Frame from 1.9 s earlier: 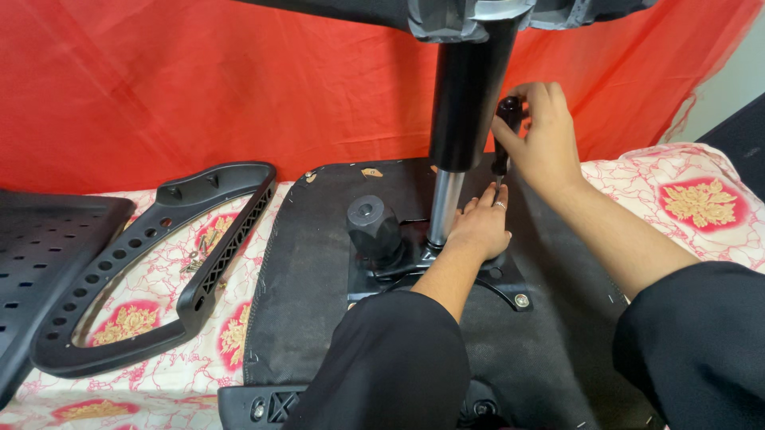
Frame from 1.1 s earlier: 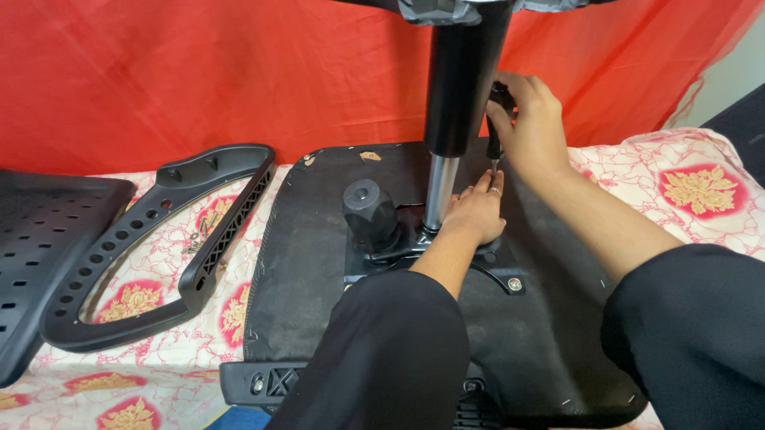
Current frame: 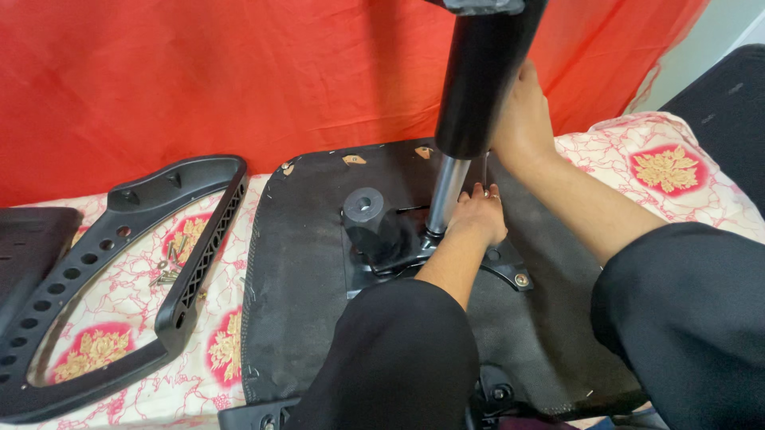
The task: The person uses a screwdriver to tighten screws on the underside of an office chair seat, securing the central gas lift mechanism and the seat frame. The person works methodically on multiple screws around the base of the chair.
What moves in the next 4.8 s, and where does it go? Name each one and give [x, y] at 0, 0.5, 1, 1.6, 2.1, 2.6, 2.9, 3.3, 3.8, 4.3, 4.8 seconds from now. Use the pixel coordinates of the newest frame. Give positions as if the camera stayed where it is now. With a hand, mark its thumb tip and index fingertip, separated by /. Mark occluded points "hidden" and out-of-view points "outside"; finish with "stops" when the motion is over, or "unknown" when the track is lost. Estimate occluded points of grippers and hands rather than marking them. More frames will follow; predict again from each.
black-handled screwdriver: [486, 155] [493, 141] [494, 142] [489, 142] [493, 143] [496, 137] [500, 138] [495, 143] [491, 139] [489, 144] [492, 136]
left hand: [500, 230]/[489, 185] [502, 229]/[484, 194] [499, 222]/[479, 199] stops
right hand: [487, 83]/[501, 68] [495, 93]/[509, 69] [496, 99]/[501, 83] [498, 89]/[505, 82] [496, 92]/[502, 90] [493, 93]/[507, 85] [497, 94]/[513, 83] [497, 99]/[504, 85] [494, 105]/[504, 77] [494, 105]/[503, 88] [494, 101]/[505, 81]

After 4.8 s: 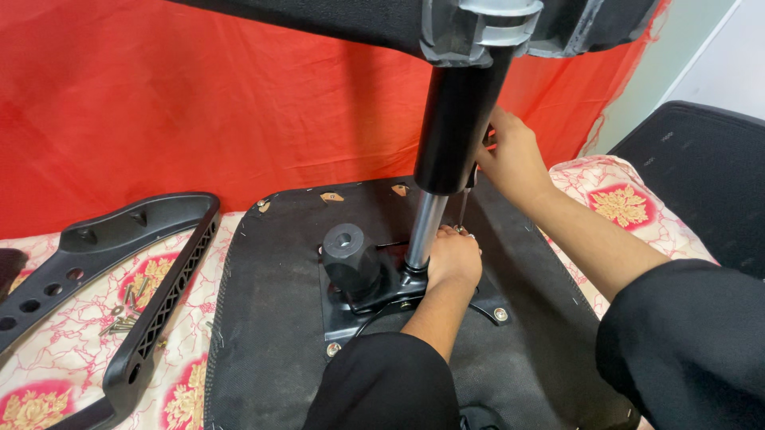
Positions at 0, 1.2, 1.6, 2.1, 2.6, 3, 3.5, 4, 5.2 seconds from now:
black-handled screwdriver: [471, 174] [476, 171] [467, 180] [465, 195] [469, 180] [469, 183] [485, 171] [477, 171] [472, 175]
left hand: [478, 251]/[454, 237] [477, 251]/[454, 238] [477, 249]/[455, 235] [478, 251]/[455, 236] [478, 249]/[458, 240] [478, 250]/[458, 240] [477, 253]/[458, 243] [478, 254]/[468, 218] [474, 251]/[460, 226]
right hand: [471, 142]/[481, 124] [469, 131]/[488, 110] [467, 144]/[471, 129] [464, 132]/[468, 119] [470, 139]/[477, 127] [474, 122]/[489, 121] [477, 130]/[491, 133] [477, 122]/[492, 133] [457, 132]/[467, 98]

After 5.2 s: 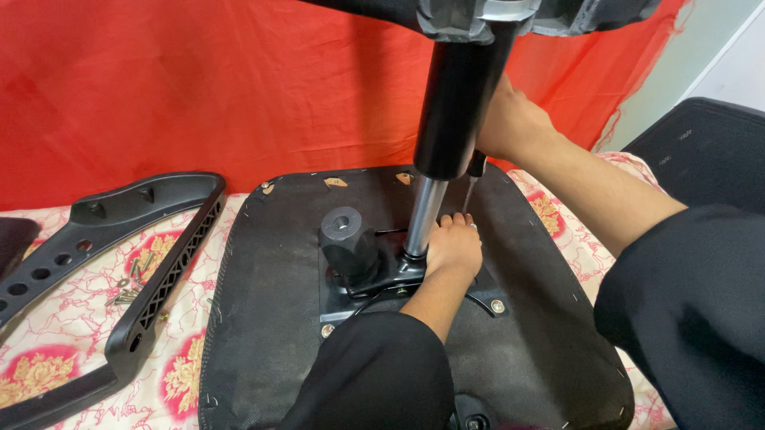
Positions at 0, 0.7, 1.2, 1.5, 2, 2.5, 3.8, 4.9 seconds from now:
right hand: [464, 119]/[477, 85] [465, 130]/[498, 112] [484, 130]/[499, 115] [479, 128]/[510, 130] [467, 130]/[463, 134] [481, 114]/[511, 121] [485, 127]/[493, 109] [481, 130]/[488, 98]

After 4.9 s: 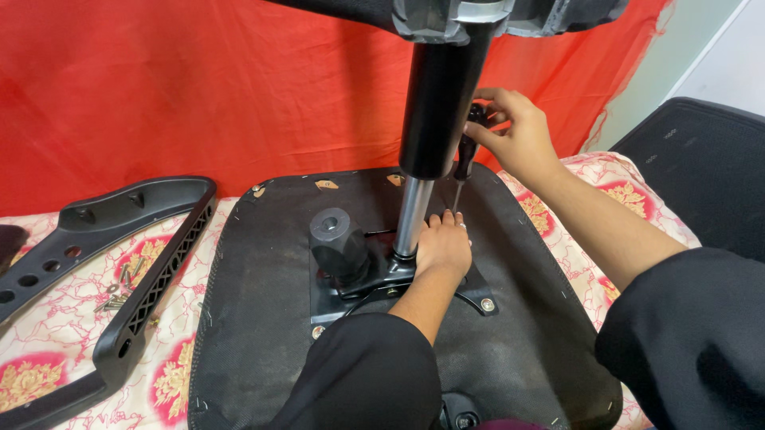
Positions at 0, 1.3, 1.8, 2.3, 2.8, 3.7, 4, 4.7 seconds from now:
black-handled screwdriver: [465, 156] [468, 153] [466, 155] [471, 152] [472, 153] [466, 153] [468, 152] [491, 171]
left hand: [467, 241]/[456, 211] [467, 240]/[456, 211] [467, 240]/[455, 210] [467, 240]/[456, 211] [467, 240]/[455, 211] [468, 241]/[456, 212] [468, 242]/[456, 213] [474, 241]/[465, 229]
right hand: [468, 129]/[475, 98] [470, 130]/[476, 103] [468, 134]/[482, 104] [471, 133]/[493, 98] [468, 131]/[486, 101] [460, 136]/[474, 101] [466, 133]/[474, 100] [487, 156]/[502, 121]

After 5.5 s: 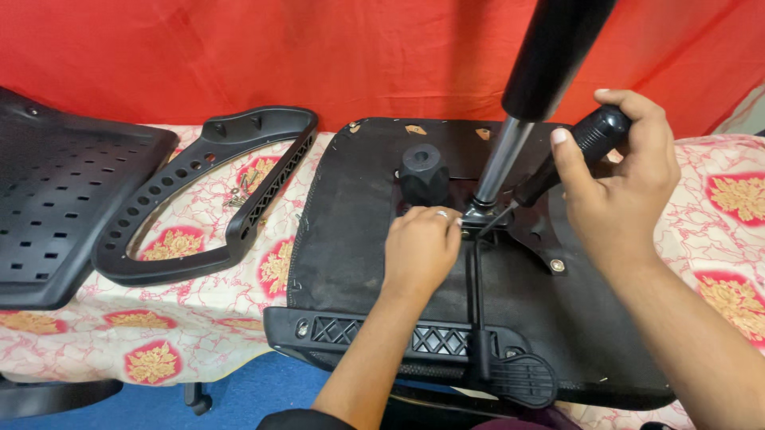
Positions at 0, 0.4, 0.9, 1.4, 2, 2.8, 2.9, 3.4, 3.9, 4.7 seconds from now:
black-handled screwdriver: [552, 171] [435, 143] [394, 102] [400, 92] [429, 85] [407, 93] [408, 93] [414, 88] [422, 66] [415, 56]
metal screw: hidden hidden hidden hidden [296, 115] [394, 113] [395, 114] [401, 114] [406, 119] [403, 121]
left hand: [455, 224]/[456, 222] [320, 192]/[320, 190] [245, 181]/[248, 177] [263, 195]/[273, 181] [304, 118]/[303, 113] [399, 116]/[403, 111] [401, 116]/[404, 111] [404, 117]/[407, 112] [410, 127]/[413, 115] [412, 123]/[409, 118]
right hand: [559, 130]/[599, 99] [439, 113]/[462, 76] [403, 71]/[422, 38] [414, 65]/[440, 35] [439, 57]/[457, 28] [407, 70]/[424, 40] [408, 70]/[425, 42] [417, 60]/[437, 32] [430, 39]/[453, 11] [419, 31]/[438, 3]

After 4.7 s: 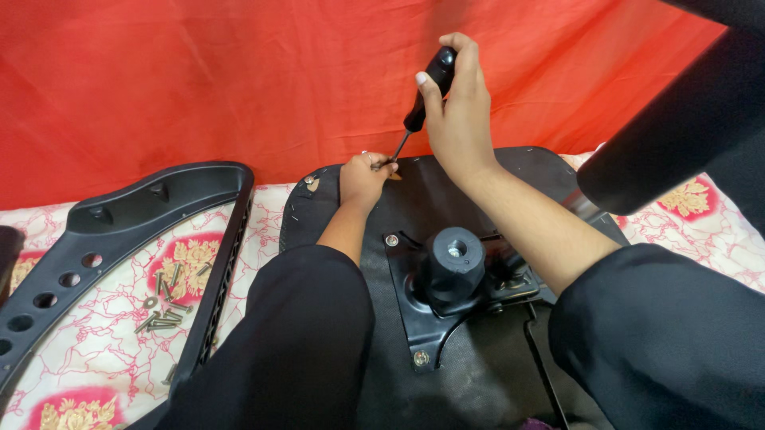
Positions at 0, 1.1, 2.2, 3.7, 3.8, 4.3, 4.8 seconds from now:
black-handled screwdriver: [421, 107] [406, 102] [410, 101] [413, 104] [412, 107] [412, 107] [405, 106]
metal screw: [384, 164] [387, 167] [390, 173] stops
left hand: [395, 165]/[390, 159] [394, 168]/[393, 162] [399, 181]/[388, 153] [398, 183]/[390, 159] stops
right hand: [427, 80]/[448, 47] [401, 78]/[412, 39] [406, 68]/[419, 30] [416, 63]/[419, 20] [411, 73]/[418, 30] [412, 70]/[422, 24] [396, 73]/[406, 33]

